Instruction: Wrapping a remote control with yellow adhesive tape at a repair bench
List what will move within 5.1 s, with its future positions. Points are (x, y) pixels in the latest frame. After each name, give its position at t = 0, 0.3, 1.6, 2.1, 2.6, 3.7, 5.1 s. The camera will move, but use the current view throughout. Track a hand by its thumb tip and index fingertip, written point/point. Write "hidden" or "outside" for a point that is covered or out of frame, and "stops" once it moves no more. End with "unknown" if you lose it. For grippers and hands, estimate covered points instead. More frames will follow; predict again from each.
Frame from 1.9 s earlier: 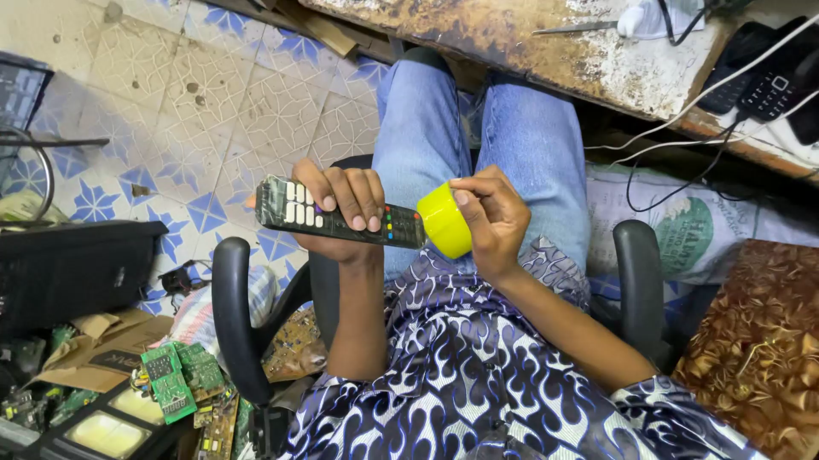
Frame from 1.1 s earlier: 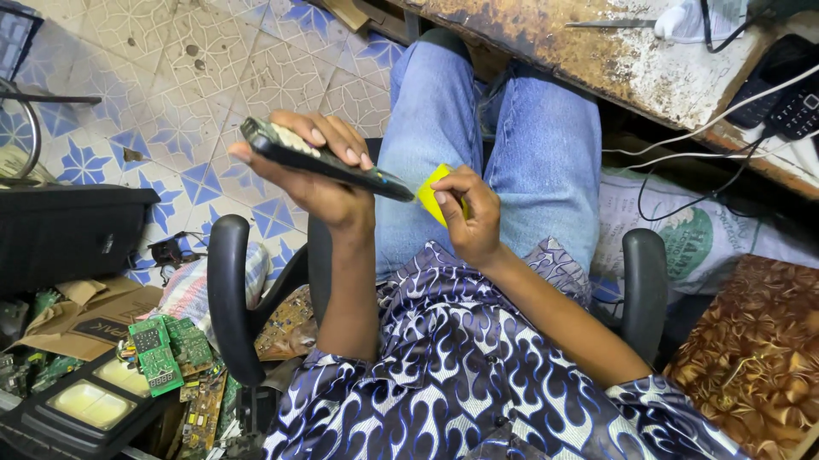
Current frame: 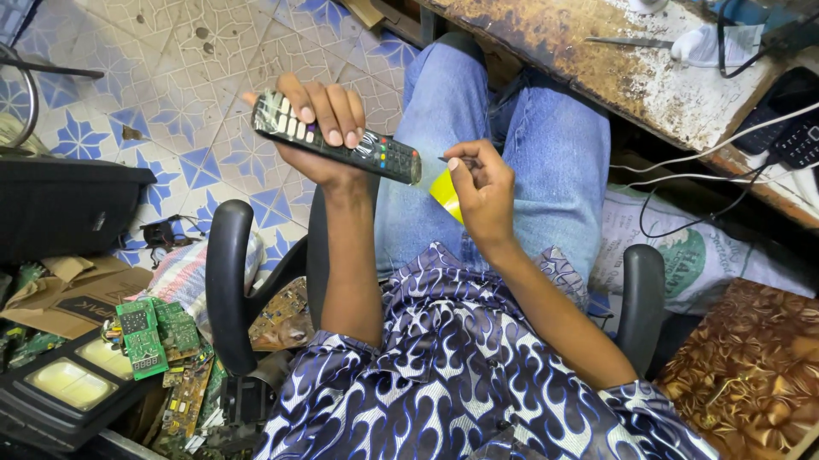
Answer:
black remote control: (337, 138) (327, 157) (350, 172) (336, 175) (303, 165) (393, 147) (448, 211)
yellow tape roll: (450, 194) (442, 188) (497, 187) (497, 187) (497, 187) (497, 187) (476, 184)
small metal blade: (444, 158) (435, 155) (412, 176) (406, 181) (425, 184) hidden hidden
left hand: (250, 100)/(309, 122) (223, 134)/(286, 155) (223, 172)/(308, 193) (213, 178)/(298, 193) (209, 172)/(238, 177) (264, 121)/(326, 160) (440, 178)/(451, 174)
right hand: (453, 160)/(446, 157) (445, 155)/(438, 151) (421, 172)/(417, 169) (417, 181)/(411, 182) (432, 190)/(419, 176) (435, 188)/(411, 149) (512, 148)/(510, 116)

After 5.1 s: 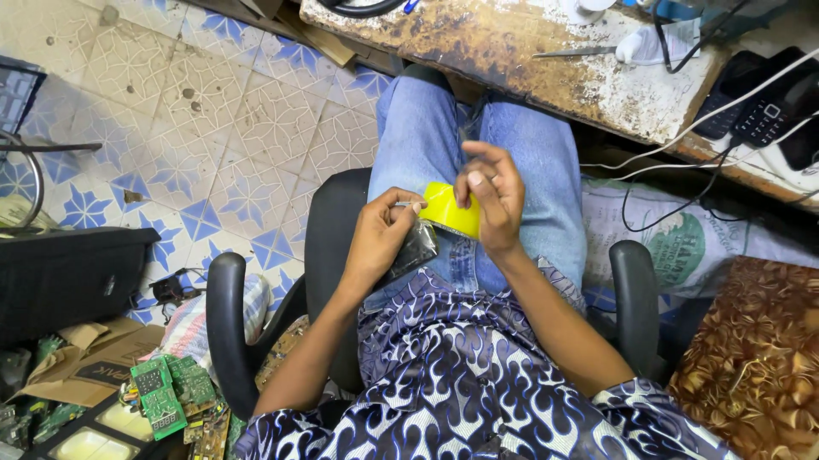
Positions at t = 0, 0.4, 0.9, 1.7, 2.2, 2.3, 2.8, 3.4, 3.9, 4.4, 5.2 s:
black remote control: (402, 256) (420, 252) (420, 252) (420, 252) (420, 252) (420, 252) (420, 252) (420, 248) (396, 250) (402, 251) (421, 233)
yellow tape roll: (450, 210) (455, 207) (457, 209) (462, 210) (455, 211) (451, 212) (477, 195) (474, 198) (467, 187) (468, 181) (463, 186)
left hand: (415, 209)/(425, 203) (428, 210)/(436, 212) (438, 222)/(448, 217) (441, 217)/(450, 207) (422, 215)/(427, 202) (407, 211)/(406, 194) (455, 228)/(448, 184) (437, 209)/(431, 181) (424, 200)/(425, 192) (418, 199)/(415, 195) (423, 183)/(430, 189)
right hand: (474, 174)/(468, 144) (497, 47)/(495, 41) (446, 193)/(437, 181) (454, 190)/(451, 171) (459, 211)/(455, 202) (453, 213)/(449, 204) (464, 218)/(465, 200) (466, 221)/(466, 201) (475, 212)/(472, 192) (477, 201)/(475, 182) (467, 193)/(461, 179)

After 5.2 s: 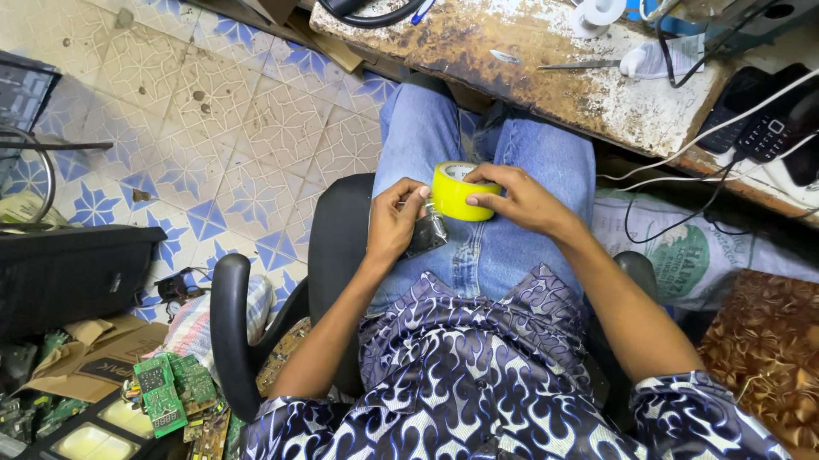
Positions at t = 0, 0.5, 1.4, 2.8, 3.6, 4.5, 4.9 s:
black remote control: (420, 238) (434, 213) (427, 206) (417, 196) stops
yellow tape roll: (465, 192) (476, 173) (472, 160) stops
small metal blade: (504, 56) (504, 56) (504, 50) (445, 178) (439, 175) (440, 182) (464, 164)
left hand: (426, 188)/(432, 193) (438, 180)/(442, 186) (429, 181)/(430, 196) (425, 184)/(432, 188) (422, 186)/(432, 189) (418, 185)/(427, 190) (411, 181)/(423, 170)
right hand: (469, 199)/(463, 185) (467, 161)/(464, 160) (523, 53)/(515, 42) (449, 181)/(447, 180) (442, 177)/(442, 178) (445, 185)/(444, 185) (476, 167)/(473, 165)

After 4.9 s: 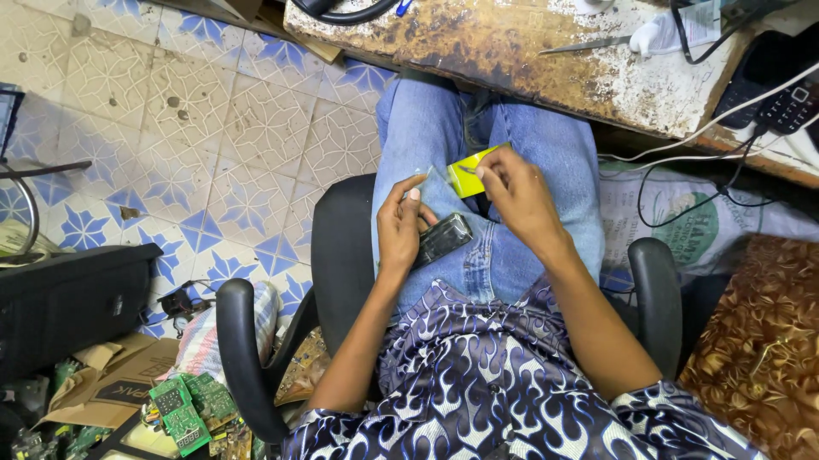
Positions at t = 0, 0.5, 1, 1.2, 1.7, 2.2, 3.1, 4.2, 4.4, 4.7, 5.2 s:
black remote control: (433, 241) (434, 245) (437, 257) (443, 256) (436, 241) (441, 238) (444, 234) (424, 246) (465, 249) (486, 270) (509, 278)
yellow tape roll: (477, 171) (477, 171) (477, 171) (477, 171) (477, 171) (477, 171) (471, 178) (524, 204) (534, 271) (564, 290) (570, 289)
small metal blade: (468, 170) (547, 62) (556, 68) stops
scrap of clear tape: (427, 175) (432, 169) (441, 171) (440, 166) (483, 64) (490, 53) stops
left hand: (413, 192)/(424, 178) (422, 190)/(431, 171) (436, 200)/(445, 172) (439, 204)/(438, 165) (418, 190)/(398, 160) (425, 193)/(421, 171) (455, 189)/(445, 189) (440, 202)/(441, 206) (461, 214)/(461, 197) (472, 235)/(510, 230) (505, 252)/(534, 234)
right hand: (482, 173)/(478, 169) (555, 64)/(558, 60) (449, 167)/(450, 159) (445, 162)/(450, 157) (497, 41)/(498, 49) (498, 31)/(512, 16) (459, 153)/(461, 140) (513, 178)/(513, 173) (510, 238)/(508, 231) (533, 249)/(530, 243) (535, 244)/(535, 238)

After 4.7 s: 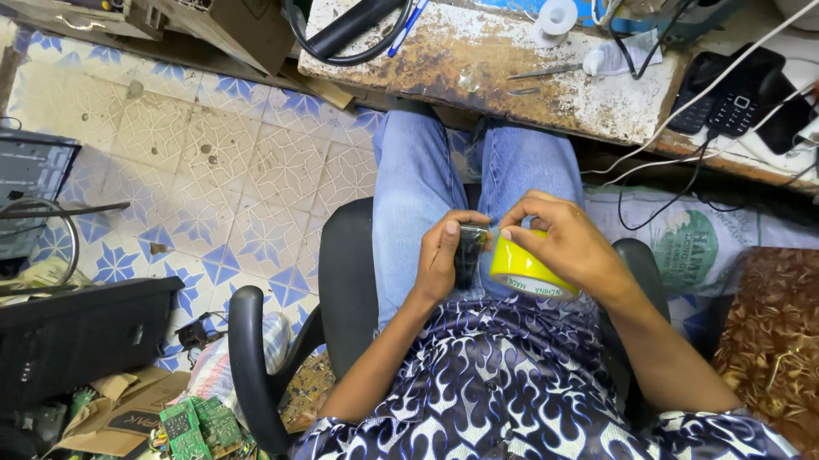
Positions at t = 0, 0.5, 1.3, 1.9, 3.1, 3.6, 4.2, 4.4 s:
black remote control: (467, 254) (485, 256) (472, 253) (469, 260) (457, 265) (448, 263) (442, 256) (440, 249)
yellow tape roll: (532, 262) (539, 263) (526, 262) (522, 265) (517, 253) (534, 276) (520, 284) (519, 286)
left hand: (452, 221)/(487, 219) (479, 231)/(506, 217) (493, 244)/(488, 212) (491, 258)/(488, 243) (456, 238)/(458, 228) (443, 231)/(448, 221) (413, 221)/(435, 224) (407, 212)/(428, 219)
right hand: (506, 233)/(504, 227) (509, 228)/(509, 224) (500, 234)/(498, 232) (495, 234)/(489, 207) (554, 237)/(531, 237) (542, 250)/(542, 262) (538, 271)/(536, 282) (537, 274)/(533, 283)

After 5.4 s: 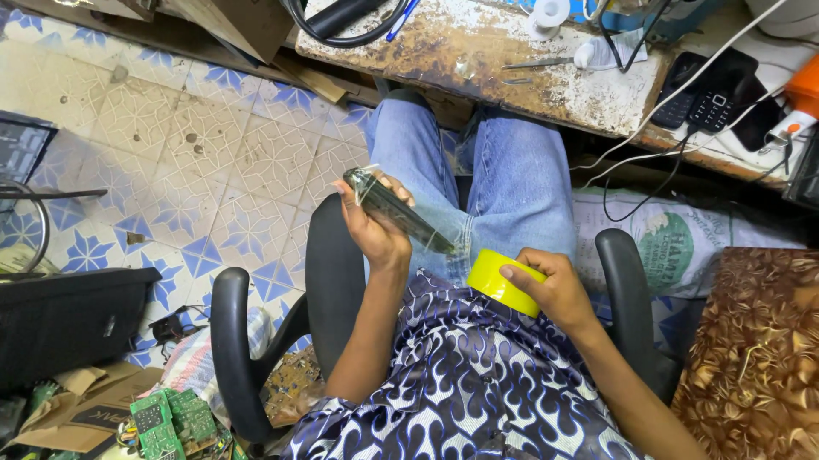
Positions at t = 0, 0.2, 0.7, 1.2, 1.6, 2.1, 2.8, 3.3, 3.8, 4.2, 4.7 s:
black remote control: (399, 212) (397, 212) (407, 220) (423, 241) (438, 253) (441, 251) (453, 251) (471, 239) (491, 220) (481, 226) (481, 239)
yellow tape roll: (507, 282) (502, 278) (495, 273) (487, 275) (500, 300) (530, 347) stops
left hand: (335, 184)/(371, 180) (329, 187)/(366, 179) (325, 196)/(375, 187) (342, 224)/(402, 213) (358, 242)/(419, 227) (374, 258)/(428, 233) (394, 261)/(441, 232) (409, 223)/(458, 207) (503, 220)/(464, 169) (447, 194)/(458, 179) (438, 195)/(464, 177)
right hand: (503, 271)/(517, 288) (500, 268)/(514, 284) (490, 264)/(502, 278) (485, 278)/(490, 262) (491, 282)/(501, 265) (487, 274)/(487, 258) (479, 278)/(492, 257) (474, 273)/(497, 260) (477, 264)/(496, 257) (474, 267)/(498, 264) (535, 275)/(524, 249)

